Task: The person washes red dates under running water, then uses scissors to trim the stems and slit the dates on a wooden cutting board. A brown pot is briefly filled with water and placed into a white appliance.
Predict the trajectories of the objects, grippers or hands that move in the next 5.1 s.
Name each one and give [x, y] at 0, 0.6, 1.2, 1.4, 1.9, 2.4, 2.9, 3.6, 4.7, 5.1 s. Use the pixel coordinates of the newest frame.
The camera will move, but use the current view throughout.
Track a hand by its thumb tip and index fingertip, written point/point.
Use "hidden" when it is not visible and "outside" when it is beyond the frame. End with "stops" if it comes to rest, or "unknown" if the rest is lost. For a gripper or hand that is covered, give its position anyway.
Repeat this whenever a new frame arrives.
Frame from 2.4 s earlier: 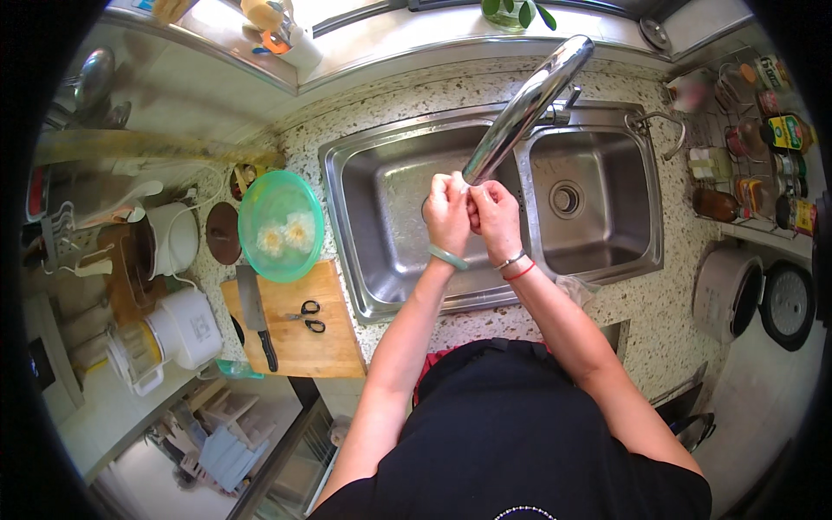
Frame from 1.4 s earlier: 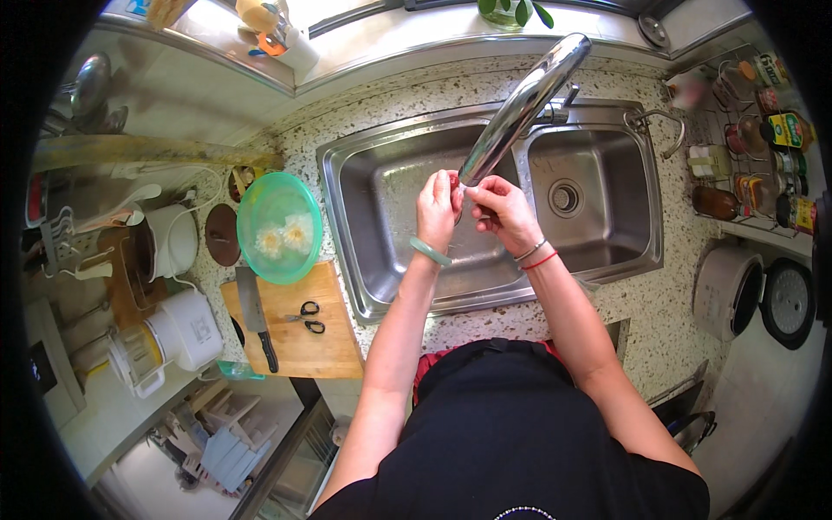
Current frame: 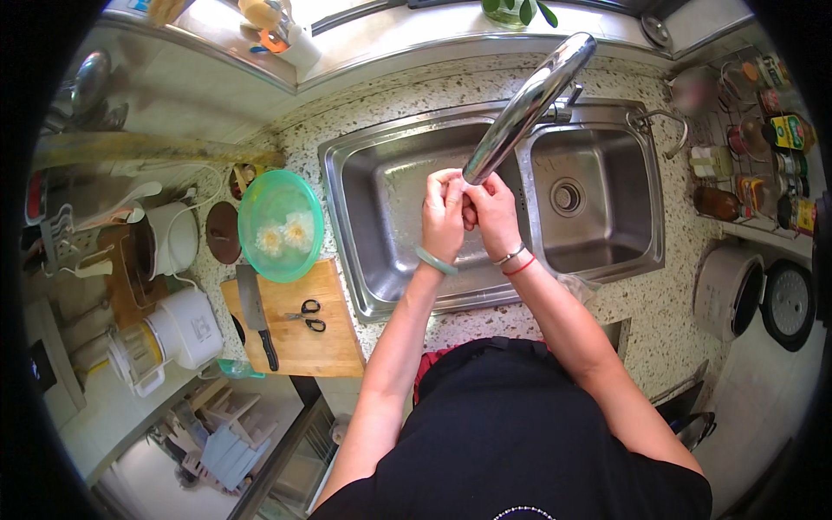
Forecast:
left hand: [457, 181]/[460, 173] [458, 182]/[454, 189] [452, 179]/[452, 180] [463, 188]/[458, 182] [444, 177]/[450, 185] stops

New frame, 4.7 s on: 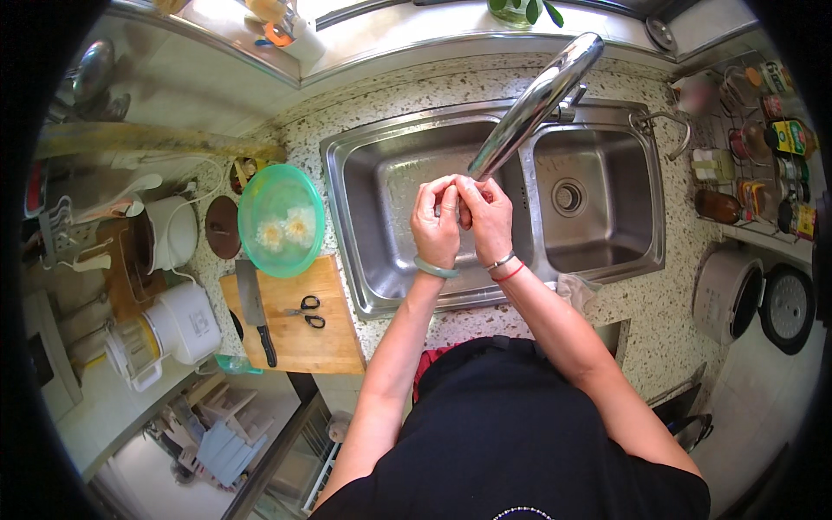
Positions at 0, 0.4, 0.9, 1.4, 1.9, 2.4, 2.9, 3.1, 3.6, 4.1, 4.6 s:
left hand: [454, 188]/[452, 181] [451, 189]/[454, 183] [453, 190]/[453, 183] [456, 187]/[457, 179] [447, 176]/[458, 179] [444, 175]/[464, 182] [445, 175]/[465, 184] [443, 176]/[464, 182] [432, 173]/[439, 169] [438, 169]/[459, 158] [443, 170]/[465, 163]
right hand: [465, 181]/[464, 192] [475, 179]/[465, 193] [465, 182]/[463, 192] [469, 184]/[462, 187] [468, 186]/[466, 183] [465, 184]/[459, 182] [470, 179]/[465, 186] [466, 185]/[461, 188] [487, 160]/[467, 165] [485, 167]/[465, 168] [478, 176]/[481, 147]

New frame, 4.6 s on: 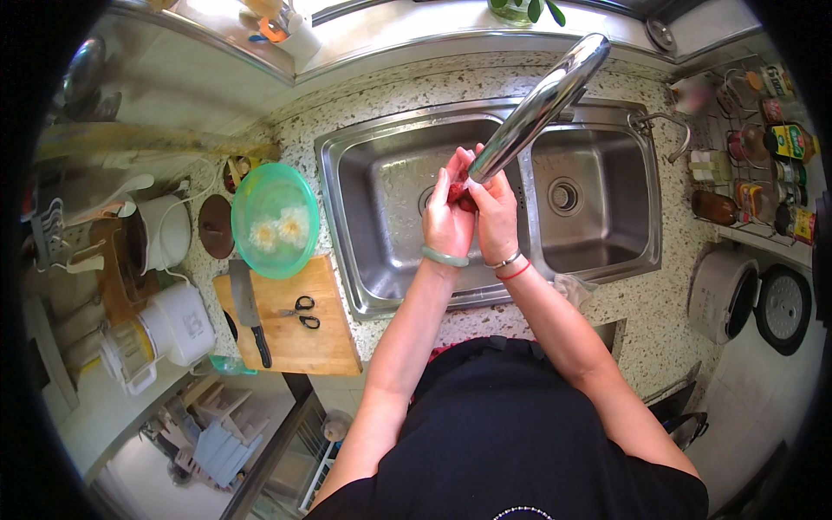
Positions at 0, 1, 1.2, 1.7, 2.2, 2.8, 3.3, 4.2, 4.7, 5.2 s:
bunch of red dates: [462, 194] [466, 201] [465, 202] [470, 204] [455, 207] [488, 211] [562, 149] [557, 136] [488, 233] [393, 293]
left hand: [438, 169]/[460, 163] [441, 170]/[450, 162] [443, 171]/[448, 163] [449, 172]/[453, 166] [438, 181]/[435, 172] [465, 184]/[471, 183] [540, 132]/[543, 123] [532, 124]/[545, 120] [470, 191]/[487, 182] [394, 246]/[398, 235]
right hand: [474, 176]/[477, 147] [513, 171]/[498, 152] [504, 172]/[491, 157] [497, 176]/[488, 164] [500, 175]/[471, 165] [544, 165]/[512, 158] [614, 124]/[595, 106] [603, 105]/[583, 89] [521, 181]/[497, 167] [410, 240]/[400, 226]

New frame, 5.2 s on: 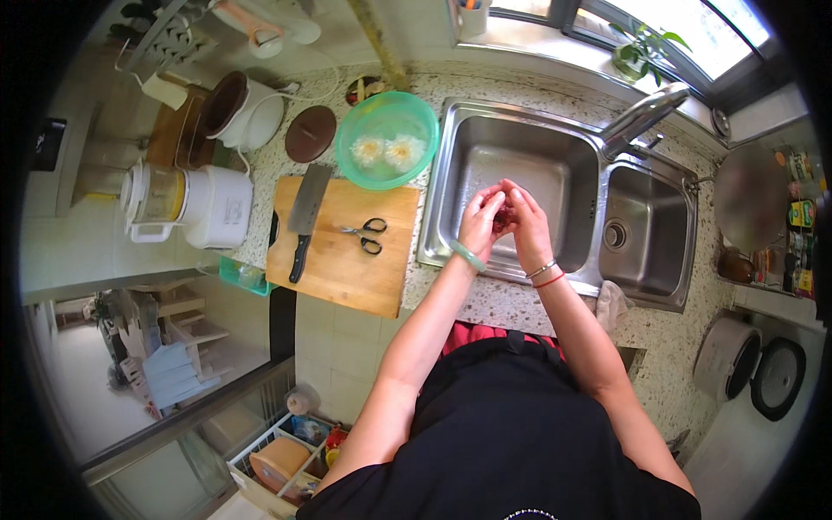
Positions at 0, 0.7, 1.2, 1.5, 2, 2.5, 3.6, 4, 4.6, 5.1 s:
bunch of red dates: [503, 214] [297, 238] [306, 233] [297, 234] stops
black-handled scissors: [365, 234] [369, 232] [381, 231] [391, 232] [387, 242] [389, 251] [366, 258] stops
left hand: [498, 194]/[502, 189] [354, 240]/[353, 227] [363, 242]/[354, 222] [354, 249]/[338, 223] [344, 252]/[331, 233] [355, 238]/[346, 233] [347, 237]/[353, 228] [349, 237]/[355, 231] [351, 236]/[356, 230] [358, 238]/[362, 233]
right hand: [515, 193]/[505, 184] [380, 235]/[378, 224] [391, 250]/[396, 235] [395, 247]/[404, 240] [382, 249]/[390, 254] [383, 258]/[389, 263] [353, 271]/[379, 271] [352, 270]/[378, 275] stops

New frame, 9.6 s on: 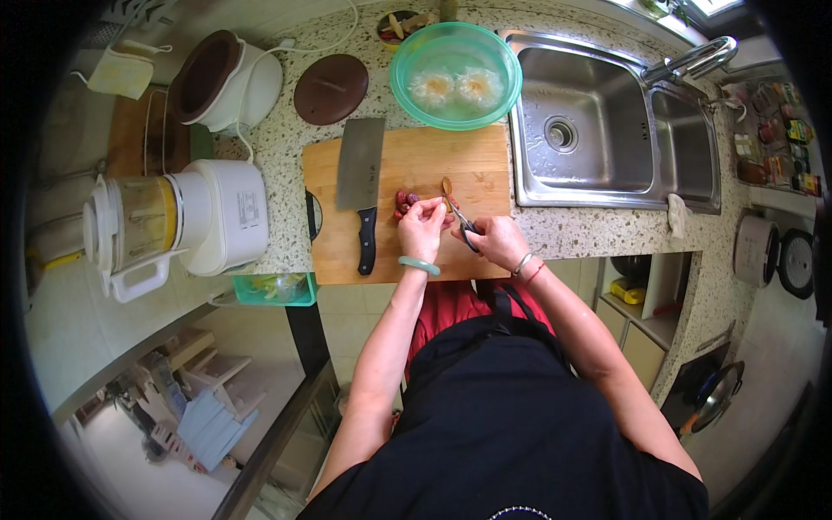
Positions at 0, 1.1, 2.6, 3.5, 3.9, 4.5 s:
red date: hidden [410, 206] [438, 194] stops
left hand: [441, 204]/[441, 199] [423, 205]/[407, 194] [433, 200]/[431, 186] [436, 201]/[432, 189] [433, 198]/[426, 189] [438, 202]/[433, 196]

